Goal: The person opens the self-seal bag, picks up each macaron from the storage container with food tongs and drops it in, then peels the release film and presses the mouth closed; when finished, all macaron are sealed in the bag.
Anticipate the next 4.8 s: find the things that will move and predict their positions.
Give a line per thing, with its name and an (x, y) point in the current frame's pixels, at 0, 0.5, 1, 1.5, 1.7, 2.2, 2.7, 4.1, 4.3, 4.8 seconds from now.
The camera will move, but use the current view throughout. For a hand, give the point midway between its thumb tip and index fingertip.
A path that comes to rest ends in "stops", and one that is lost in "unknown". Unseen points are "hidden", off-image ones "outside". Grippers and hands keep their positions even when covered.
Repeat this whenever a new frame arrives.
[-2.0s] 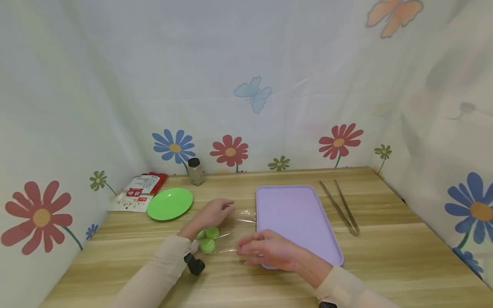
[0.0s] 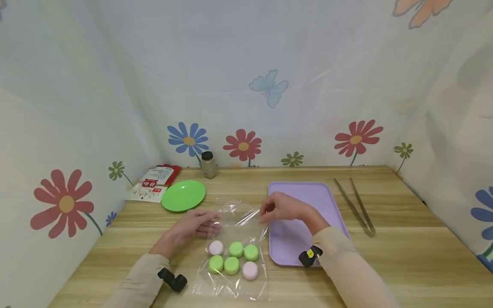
clear self-seal bag of macarons: (233, 251) (236, 245) stops
right hand: (255, 218) (253, 202) (253, 198) (211, 196) (208, 198) (207, 199) (207, 204) (326, 161) (310, 176) (305, 207)

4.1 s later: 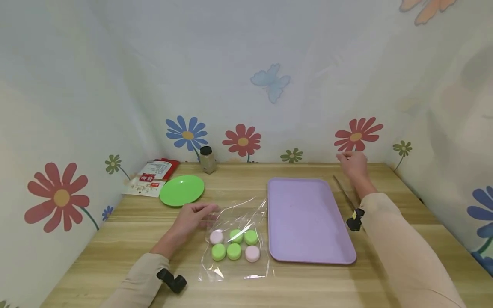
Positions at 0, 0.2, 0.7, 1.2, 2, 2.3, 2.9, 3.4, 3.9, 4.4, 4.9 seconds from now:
left hand: (214, 205) (213, 205) (213, 205) (213, 205) (213, 205) (212, 203) (209, 201) (211, 195) stops
right hand: (326, 158) (310, 173) (304, 203) (314, 192) (309, 186) (281, 184) (259, 200) (261, 195) (263, 194) (265, 196) (266, 199)

